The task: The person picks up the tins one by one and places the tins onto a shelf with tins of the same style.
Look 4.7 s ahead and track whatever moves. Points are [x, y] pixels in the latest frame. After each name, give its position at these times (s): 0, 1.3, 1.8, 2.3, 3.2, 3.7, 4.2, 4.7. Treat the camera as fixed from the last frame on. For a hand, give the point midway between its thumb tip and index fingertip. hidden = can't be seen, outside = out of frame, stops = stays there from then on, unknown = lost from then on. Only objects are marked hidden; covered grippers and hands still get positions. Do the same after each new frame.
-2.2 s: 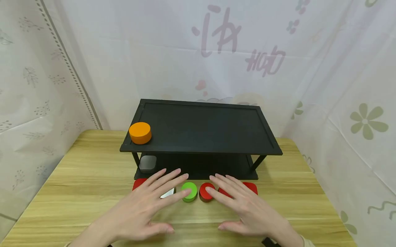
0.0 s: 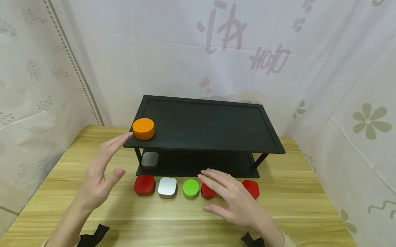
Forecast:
left hand: [119, 152] [119, 134] [121, 134] [124, 135] stops
right hand: [198, 195] [191, 191] [188, 189] [184, 187] stops

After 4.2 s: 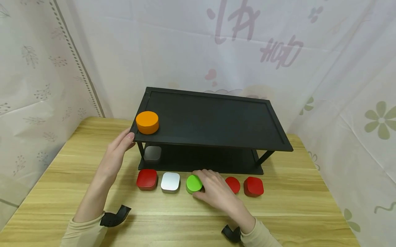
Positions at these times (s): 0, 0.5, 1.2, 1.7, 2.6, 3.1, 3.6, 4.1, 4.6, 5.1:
green round tin: [194, 184] [194, 182] [195, 179] [195, 177] [194, 178] [190, 173] [191, 165] [190, 151] [190, 140] [187, 131]
right hand: [187, 185] [187, 183] [189, 179] [189, 178] [187, 179] [183, 175] [182, 166] [182, 152] [181, 141] [179, 132]

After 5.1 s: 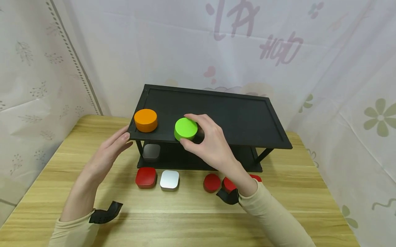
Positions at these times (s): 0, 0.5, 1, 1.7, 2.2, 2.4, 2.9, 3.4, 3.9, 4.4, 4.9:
right hand: [178, 130] [177, 123] [176, 122] [174, 121] [174, 120] [176, 121] [186, 127] [193, 135] [198, 144] [204, 153] [205, 161]

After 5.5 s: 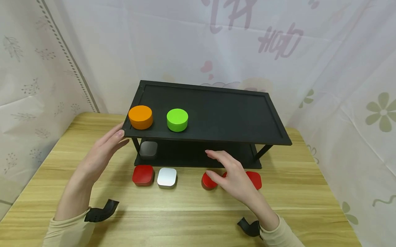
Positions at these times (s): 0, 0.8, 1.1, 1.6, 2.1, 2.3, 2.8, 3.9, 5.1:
red round tin: [210, 180] [210, 180] [210, 180] [210, 180] [210, 180] [210, 180] [209, 178] [210, 172] [213, 163]
right hand: [202, 164] [201, 171] [201, 174] [201, 179] [203, 182] [203, 182] [202, 180] [203, 175] [206, 165]

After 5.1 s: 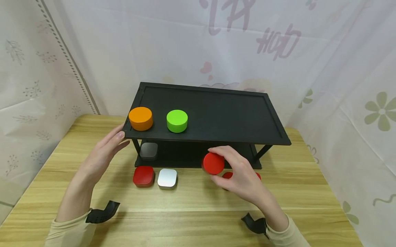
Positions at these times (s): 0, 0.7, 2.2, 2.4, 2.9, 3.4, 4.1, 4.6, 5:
red round tin: [213, 163] [215, 154] [217, 124] [216, 122] [214, 123] stops
right hand: [205, 165] [207, 155] [210, 124] [208, 123] [206, 122] [204, 122] [204, 122] [207, 122] [212, 125]

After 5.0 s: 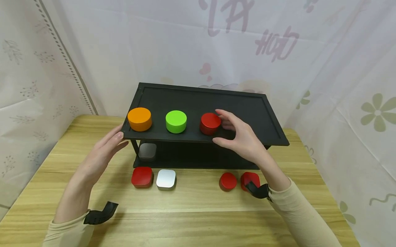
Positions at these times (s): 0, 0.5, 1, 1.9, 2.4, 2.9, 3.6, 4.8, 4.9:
right hand: [211, 126] [217, 132] [223, 137] [237, 148] [238, 160] [234, 165] [227, 171] [222, 181] [222, 182]

